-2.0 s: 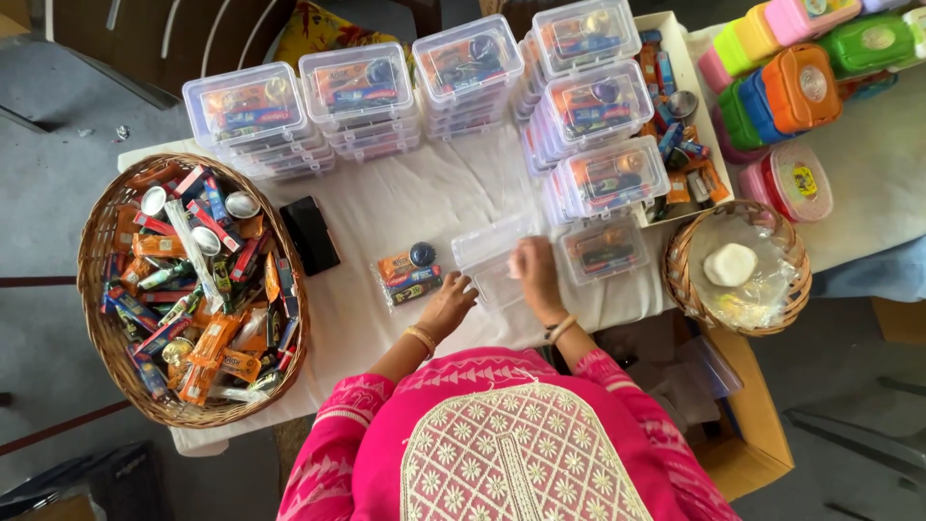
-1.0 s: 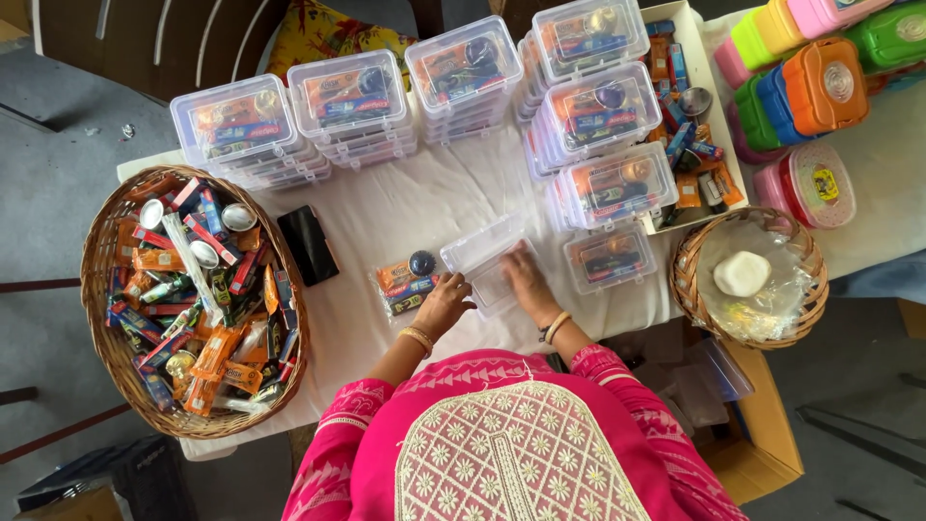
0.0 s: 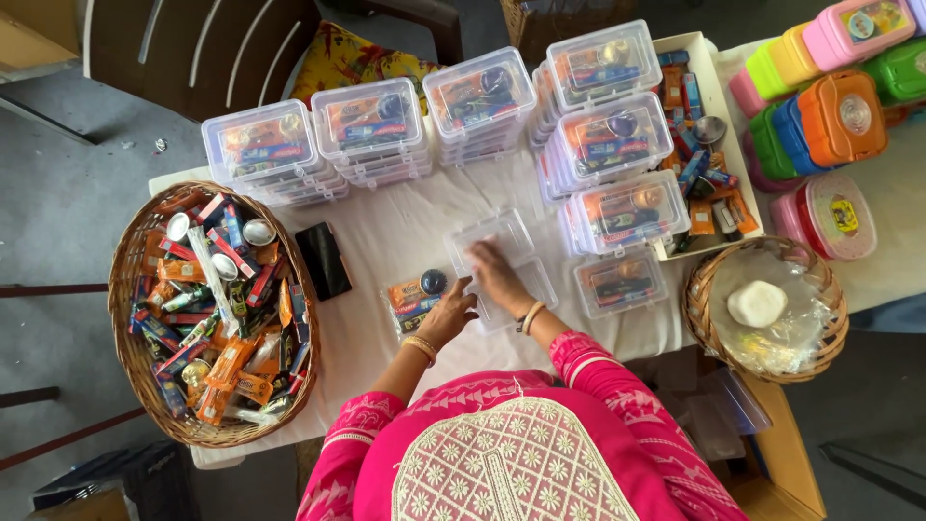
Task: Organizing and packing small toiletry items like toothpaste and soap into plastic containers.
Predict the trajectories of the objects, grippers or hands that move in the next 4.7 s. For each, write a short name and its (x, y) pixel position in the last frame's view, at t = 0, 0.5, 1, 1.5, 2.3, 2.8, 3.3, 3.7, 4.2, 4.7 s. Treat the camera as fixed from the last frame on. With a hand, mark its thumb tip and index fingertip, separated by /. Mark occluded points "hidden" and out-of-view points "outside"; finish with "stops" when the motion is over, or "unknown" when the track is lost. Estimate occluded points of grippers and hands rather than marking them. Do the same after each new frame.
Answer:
clear plastic hinged box: (514, 294) (514, 294) (511, 298) (512, 296) (481, 291) (466, 292) stops
clear pouch of toiletries: (417, 301) (417, 301) (417, 301) (421, 301) (400, 318) (462, 290) (469, 283) (461, 285) (463, 286) (469, 284)
small pink wiping cloth: (472, 249) (462, 249) (480, 268) (559, 309) (519, 337) (512, 339) (520, 329) hidden hidden hidden
left hand: (477, 316)/(473, 306) (475, 316)/(473, 304) (474, 315)/(473, 302) (435, 278)/(422, 258) (404, 288)/(403, 289) (478, 255)/(474, 254) (462, 282)/(463, 263) (451, 310)/(444, 270) (455, 316)/(445, 283) (457, 314)/(467, 267)
right hand: (476, 264)/(468, 248) (476, 259)/(460, 247) (492, 273)/(477, 267) (546, 305)/(557, 300) (513, 306)/(520, 285) (507, 307)/(510, 285) (516, 301)/(520, 278) (486, 300)/(470, 263) (495, 284)/(477, 262) (494, 289)/(484, 262)

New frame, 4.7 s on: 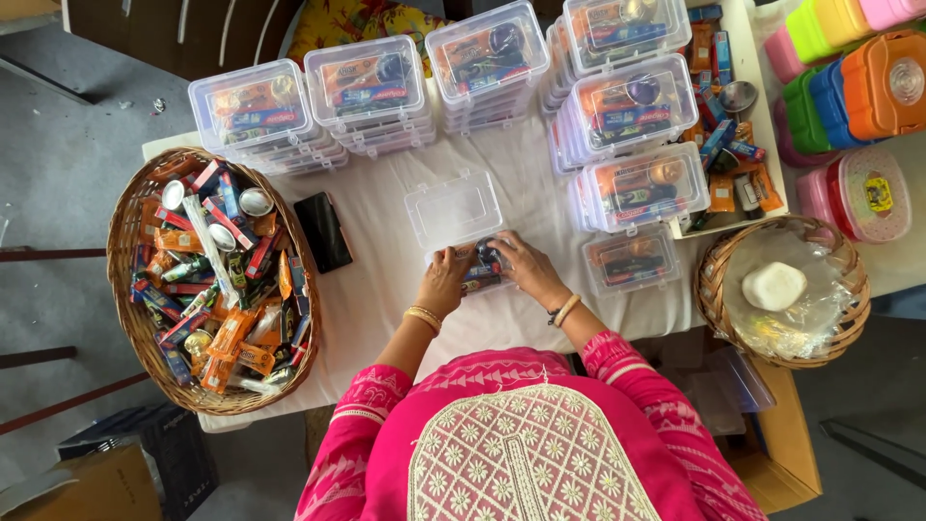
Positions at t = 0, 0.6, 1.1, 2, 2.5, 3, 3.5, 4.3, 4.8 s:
small pink wiping cloth: hidden hidden (494, 246) (489, 263) (506, 278) (489, 273) (510, 290) (494, 272) (495, 268)
left hand: (464, 294)/(475, 246) (461, 295)/(472, 245) (466, 287)/(466, 260) (467, 292)/(458, 257) stops
right hand: (503, 269)/(493, 242) (497, 266)/(489, 239) (482, 254)/(495, 238) (501, 267)/(486, 253) (502, 296)/(497, 286) (490, 278)/(490, 255) (521, 296)/(510, 282) (504, 291)/(493, 271) (497, 268)/(496, 261)

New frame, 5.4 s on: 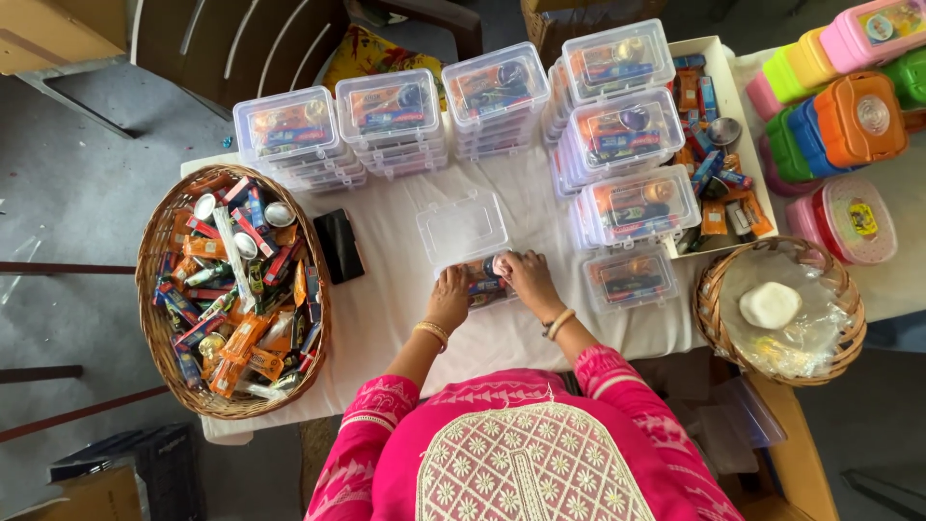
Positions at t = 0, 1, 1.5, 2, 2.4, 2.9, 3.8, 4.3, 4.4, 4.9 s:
small pink wiping cloth: (501, 265) (496, 263) (496, 258) (474, 295) (522, 283) (462, 269) (506, 285) (508, 275) (506, 274) (513, 271)
left hand: (471, 299)/(463, 264) (471, 303)/(459, 266) (468, 307)/(459, 265) (468, 308)/(459, 263) (472, 309)/(461, 264) (469, 307)/(470, 297) stops
right hand: (507, 272)/(504, 261) (505, 268)/(497, 253) (503, 266)/(496, 250) (486, 316)/(471, 297) (530, 294)/(521, 284) (485, 280)/(464, 264) (520, 292)/(511, 287) (513, 275)/(511, 281) (514, 270)/(514, 269) (516, 273)/(515, 267)

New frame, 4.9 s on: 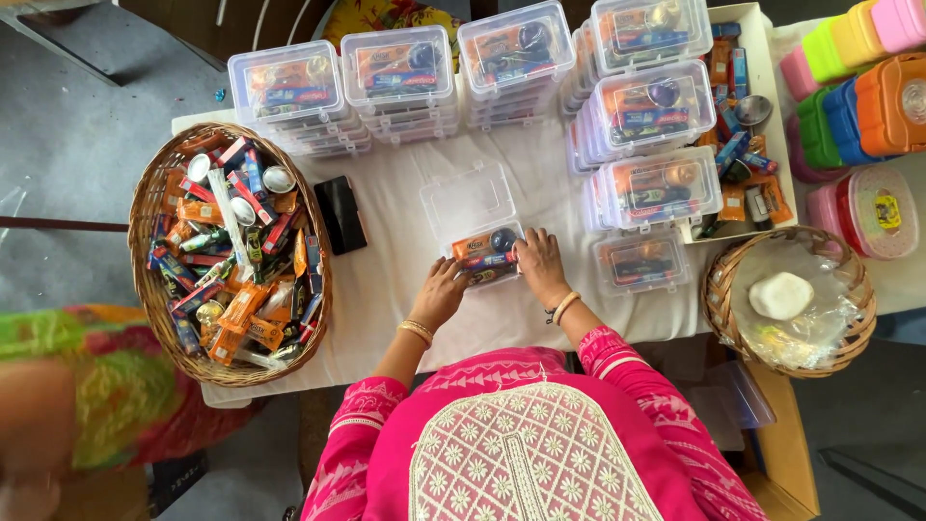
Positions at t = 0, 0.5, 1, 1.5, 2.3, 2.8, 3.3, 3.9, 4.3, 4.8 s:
small pink wiping cloth: (517, 252) (450, 258) (457, 268) (501, 274) (540, 281) (542, 283) (548, 280) (519, 261) (499, 246) (503, 278)
left hand: (463, 283)/(468, 275) (462, 296)/(461, 291) (458, 298)/(461, 293) (455, 297)/(461, 291) (449, 263)/(445, 255) (416, 225)/(435, 226) (460, 282)/(440, 242) (454, 288)/(437, 238) (461, 283)/(438, 240) (459, 279)/(438, 239)
right hand: (519, 254)/(518, 248) (459, 268)/(444, 256) (466, 276)/(456, 268) (518, 280)/(508, 272) (546, 279)/(548, 264) (549, 283)/(550, 266) (556, 278)/(556, 266) (435, 290)/(433, 253) (507, 257)/(499, 233) (501, 291)/(490, 281)

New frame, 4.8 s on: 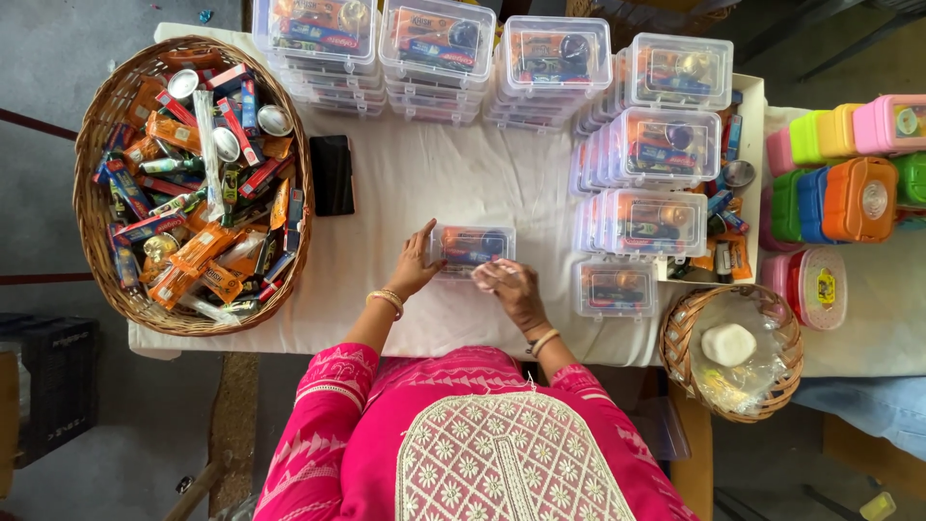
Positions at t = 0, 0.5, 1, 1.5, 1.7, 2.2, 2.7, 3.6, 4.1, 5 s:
clear plastic hinged box: (472, 252) (469, 250) (472, 251) (474, 250) (473, 251) (476, 257) (549, 292) (631, 270) stops
clear pouch of toiletries: (473, 249) (469, 248) (472, 248) (474, 248) (473, 249) (478, 255) (548, 291) (630, 269) stops
small pink wiping cloth: (492, 272) (495, 239) (454, 283) (531, 275) (524, 270) (520, 275) (598, 318) (664, 317) (556, 319) (547, 320)
left hand: (446, 264)/(433, 220) (445, 263)/(432, 218) (447, 263)/(433, 218) (448, 265)/(435, 220) (448, 265)/(435, 219) (449, 268)/(439, 222) (500, 293)/(495, 260) (449, 318)/(471, 287) (444, 318)/(468, 287) (428, 318)/(452, 285)
right hand: (486, 284)/(479, 273) (501, 249)/(495, 226) (452, 298)/(439, 285) (531, 288)/(527, 286) (513, 280)/(516, 278) (512, 274)/(521, 264) (582, 316)/(600, 303) (662, 306)/(673, 311) (544, 319)/(552, 319) (546, 325)/(546, 319)

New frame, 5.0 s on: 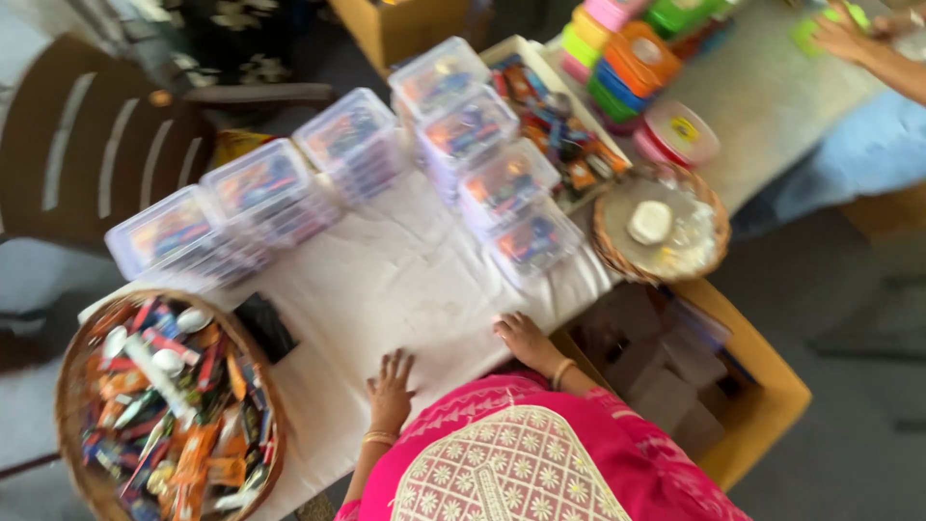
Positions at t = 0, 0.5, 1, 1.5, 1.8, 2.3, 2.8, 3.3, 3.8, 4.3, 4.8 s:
small pink wiping cloth: (502, 327) (614, 313) (684, 350) (682, 317) (695, 237) (577, 138) (571, 179) (564, 224) hidden hidden hidden
left hand: (415, 393)/(414, 353) (402, 392)/(401, 354) (400, 387)/(400, 350) (411, 383)/(400, 345) (420, 382)/(400, 343) (423, 396)/(401, 358) (416, 402)/(396, 360) (422, 417)/(402, 378) (280, 407)/(281, 403) (241, 392)/(222, 391) (245, 392)/(232, 392)
right hand: (504, 332)/(502, 327) (605, 315)/(608, 314) (685, 344)/(690, 342) (692, 304)/(676, 309) (703, 230)/(692, 235) (575, 151)/(584, 128) (565, 183)/(574, 167) (556, 222)/(562, 223) (462, 364)/(462, 353) (478, 349)/(476, 341) (468, 343)/(465, 333)

